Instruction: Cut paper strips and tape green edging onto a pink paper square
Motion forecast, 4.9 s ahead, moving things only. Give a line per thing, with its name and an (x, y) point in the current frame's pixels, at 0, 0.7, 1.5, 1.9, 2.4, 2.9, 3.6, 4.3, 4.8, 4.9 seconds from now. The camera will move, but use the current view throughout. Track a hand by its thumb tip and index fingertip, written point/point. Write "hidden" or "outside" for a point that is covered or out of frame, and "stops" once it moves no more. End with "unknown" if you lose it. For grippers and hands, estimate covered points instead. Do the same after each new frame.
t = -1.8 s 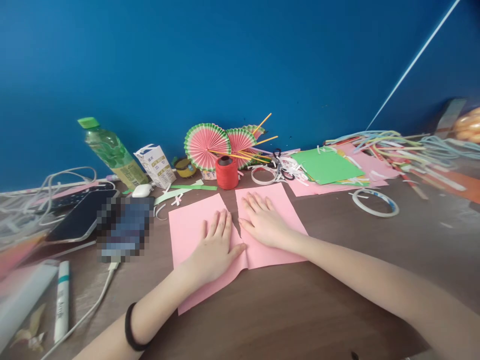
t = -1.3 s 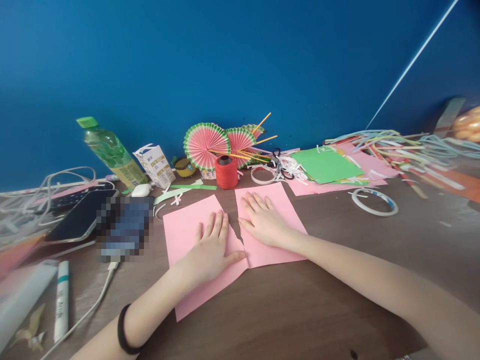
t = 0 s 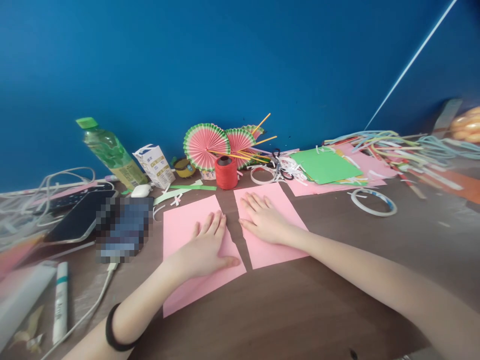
pink paper sheet: (199, 248) (201, 239) (205, 238) stops
left hand: (239, 261)/(226, 217) (239, 236)/(238, 243) (239, 233)/(240, 231) (240, 233)/(243, 239) (242, 234)/(245, 236) (243, 236)/(242, 239) (243, 232)/(245, 237) stops

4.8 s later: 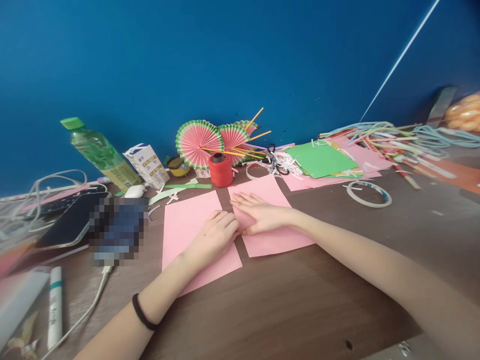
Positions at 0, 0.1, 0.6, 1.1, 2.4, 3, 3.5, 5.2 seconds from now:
pink paper sheet: (198, 238) (198, 238) (198, 238) (198, 238) (198, 238) (198, 238) (198, 238) (192, 249)
pink paper sheet: (269, 216) (269, 215) (268, 218) (268, 218) (268, 218) (265, 216) (263, 217) (280, 178)
left hand: (237, 228)/(236, 235) (238, 228)/(236, 235) (236, 229)/(236, 233) (237, 229)/(236, 233) (230, 220)/(232, 223) (228, 206)/(229, 210) (231, 208)/(232, 210) (223, 247)/(223, 215)
right hand: (242, 234)/(230, 202) (242, 234)/(230, 202) (241, 235)/(230, 202) (241, 235)/(230, 202) (241, 234)/(230, 201) (233, 211)/(229, 202) (237, 201)/(241, 210) (304, 145)/(299, 137)

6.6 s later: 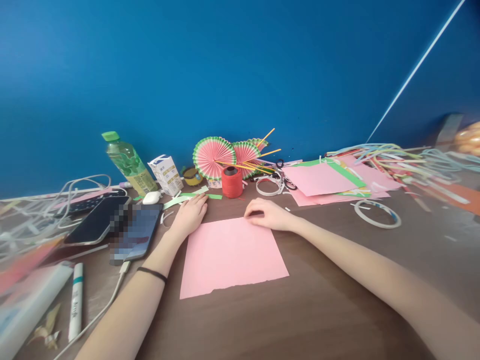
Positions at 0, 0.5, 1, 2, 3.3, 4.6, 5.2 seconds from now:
green paper strip: (204, 196) (203, 195) (207, 195) (209, 198) (208, 177) (225, 232) (226, 202)
black-handled scissors: (281, 172) (281, 172) (284, 174) (293, 163) (278, 152) (246, 190) (272, 201)
left hand: (205, 204)/(208, 197) (201, 205)/(205, 199) (205, 196)/(208, 192) (211, 199)/(211, 197) (212, 179)/(209, 177) (254, 202)/(253, 211) (230, 206)/(234, 203)
right hand: (251, 218)/(247, 219) (289, 184)/(288, 186) (290, 183)/(290, 188) (305, 158)/(303, 159) (297, 155)/(302, 155) (255, 201)/(248, 187) (277, 208)/(270, 211)

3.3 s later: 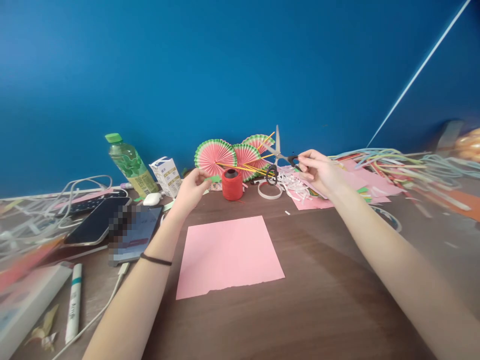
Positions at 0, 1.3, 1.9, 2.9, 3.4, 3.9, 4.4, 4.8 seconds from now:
green paper strip: (210, 180) (226, 235) (228, 205) (234, 204) stops
black-handled scissors: (280, 157) (248, 194) (273, 205) (268, 212) stops
left hand: (213, 182)/(211, 180) (256, 206)/(254, 214) (231, 209)/(236, 206) (238, 207)/(244, 204) (237, 207)/(243, 204) (236, 211)/(243, 204) stops
right hand: (298, 160)/(304, 159) (257, 204)/(249, 190) (278, 212)/(271, 215) (276, 221)/(264, 223) (274, 222)/(261, 223) (273, 221)/(262, 223) (276, 221)/(265, 225) (274, 220)/(267, 224)

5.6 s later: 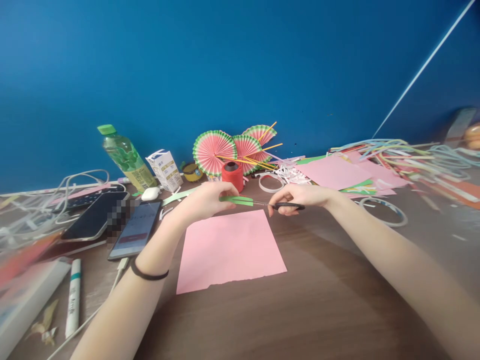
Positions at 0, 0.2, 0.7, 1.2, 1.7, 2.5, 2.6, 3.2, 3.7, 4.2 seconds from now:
green paper strip: (233, 199) (234, 199) (236, 200) (241, 202) (244, 202) (241, 202) stops
left hand: (235, 205)/(237, 201) (236, 204)/(238, 200) (239, 205)/(242, 201) (246, 207)/(247, 204) (249, 207)/(250, 205) (241, 207)/(242, 202) (239, 206)/(241, 202) stops

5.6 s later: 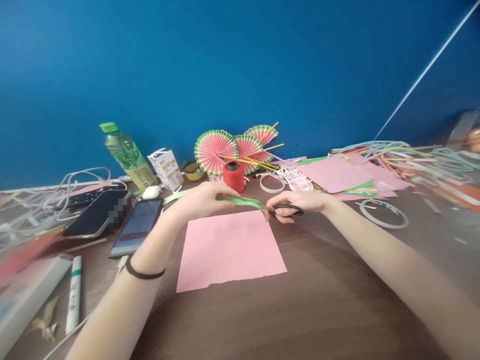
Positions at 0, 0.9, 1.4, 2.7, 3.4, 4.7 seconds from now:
green paper strip: (238, 200) (243, 205) (243, 204) (244, 202) (246, 204) (253, 205)
left hand: (234, 204)/(243, 200) (246, 210)/(251, 203) (246, 209)/(251, 203) (241, 207)/(244, 203) (248, 209)/(249, 204) (253, 208)/(257, 203)

